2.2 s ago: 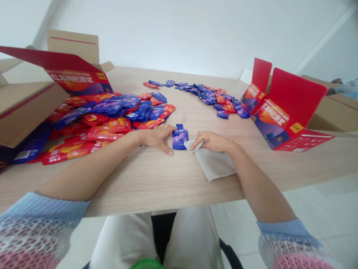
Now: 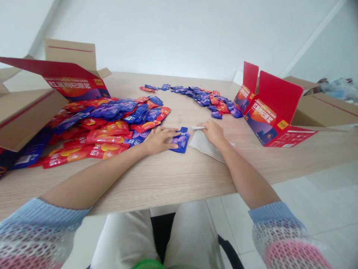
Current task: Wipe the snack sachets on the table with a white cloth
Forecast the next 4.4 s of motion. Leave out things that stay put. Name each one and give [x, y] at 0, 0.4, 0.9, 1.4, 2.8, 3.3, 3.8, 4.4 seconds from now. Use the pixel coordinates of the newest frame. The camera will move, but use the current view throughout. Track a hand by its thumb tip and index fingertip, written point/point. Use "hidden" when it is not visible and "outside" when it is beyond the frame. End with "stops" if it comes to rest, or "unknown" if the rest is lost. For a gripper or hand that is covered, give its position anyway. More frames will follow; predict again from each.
white cloth: [205, 144] [201, 150] [201, 158] [206, 163] [206, 153] [210, 167] [201, 162] [192, 162]
left hand: [178, 147]/[181, 134] [177, 152]/[183, 135] [181, 154]/[182, 133] stops
right hand: [200, 127]/[197, 126] [191, 133]/[186, 131] [184, 144]/[177, 145] [195, 150]/[183, 154] [193, 138]/[190, 137] [190, 154]/[188, 153] [182, 145]/[179, 139] [183, 141]/[182, 135]

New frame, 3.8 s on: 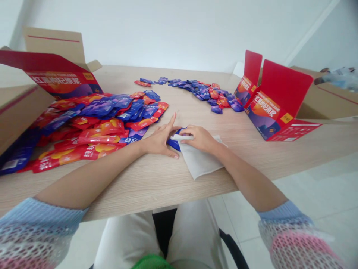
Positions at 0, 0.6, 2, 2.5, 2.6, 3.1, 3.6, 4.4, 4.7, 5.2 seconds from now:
white cloth: [201, 159] [192, 159] hidden [190, 146] [190, 154] [179, 150] [188, 131] [185, 153] [191, 137] [180, 143]
blue snack sachet: [178, 138] [175, 140] [171, 135] [171, 143] [171, 145] [171, 141] [172, 138] stops

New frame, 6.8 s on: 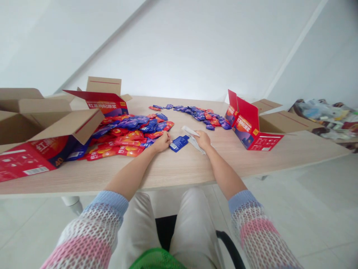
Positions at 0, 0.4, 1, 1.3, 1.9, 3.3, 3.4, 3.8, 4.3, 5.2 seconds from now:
white cloth: [194, 139] [179, 142] [182, 140] [193, 138] [182, 140] [193, 136] [194, 137] [197, 136] [196, 136] hidden
blue snack sachet: [178, 143] [174, 146] [175, 144] [178, 144] [174, 147] [176, 144] [177, 143] [176, 142] [159, 125] [134, 125]
right hand: [191, 134]/[190, 134] [179, 147]/[177, 144] [188, 142]/[182, 139] [195, 138]/[190, 134] [179, 145]/[176, 139] [183, 140]/[185, 135] [184, 140]/[186, 135] stops

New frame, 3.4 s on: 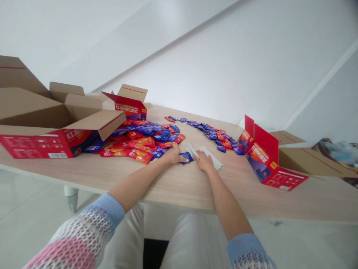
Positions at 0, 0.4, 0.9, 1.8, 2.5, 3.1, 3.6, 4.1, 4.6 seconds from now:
white cloth: [205, 155] [208, 155] [208, 155] hidden [220, 157] [227, 154] [227, 158] [223, 158] [223, 158]
blue snack sachet: [186, 158] [185, 156] [173, 136] [150, 131] hidden hidden hidden hidden hidden
left hand: [187, 162]/[180, 149] [184, 158]/[180, 151] [175, 140]/[174, 141] [163, 135]/[163, 135] [179, 153]/[176, 155] stops

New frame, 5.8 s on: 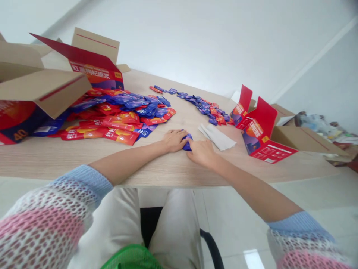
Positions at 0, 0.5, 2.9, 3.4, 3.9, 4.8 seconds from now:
white cloth: [218, 137] [212, 135] [190, 125] [188, 130] [184, 133] [183, 130]
blue snack sachet: [187, 142] [186, 145] [182, 135] stops
left hand: [188, 140]/[189, 133] [185, 151]/[192, 134] [178, 142]/[178, 124] [177, 142]/[180, 125] [178, 144]/[182, 125] [179, 144]/[180, 119]
right hand: [188, 151]/[189, 143] [211, 140]/[217, 132] [192, 128]/[188, 123] [191, 133]/[190, 130] [189, 133]/[185, 132] [190, 132]/[186, 128]

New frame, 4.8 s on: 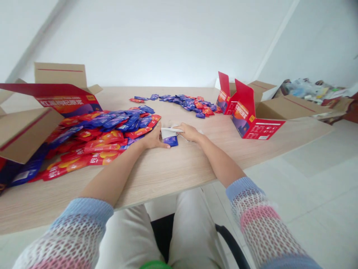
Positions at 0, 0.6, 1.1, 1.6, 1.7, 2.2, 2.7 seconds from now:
white cloth: [171, 132] [176, 140] [173, 138] [171, 135] [171, 133] [172, 140] [172, 142]
left hand: [169, 148]/[164, 123] [168, 149]/[170, 131] [168, 149]/[170, 132] [167, 149]/[165, 123] [167, 150]/[163, 123] [166, 151]/[166, 125] [164, 149]/[163, 122]
right hand: [178, 132]/[174, 130] [180, 143]/[174, 143] unknown

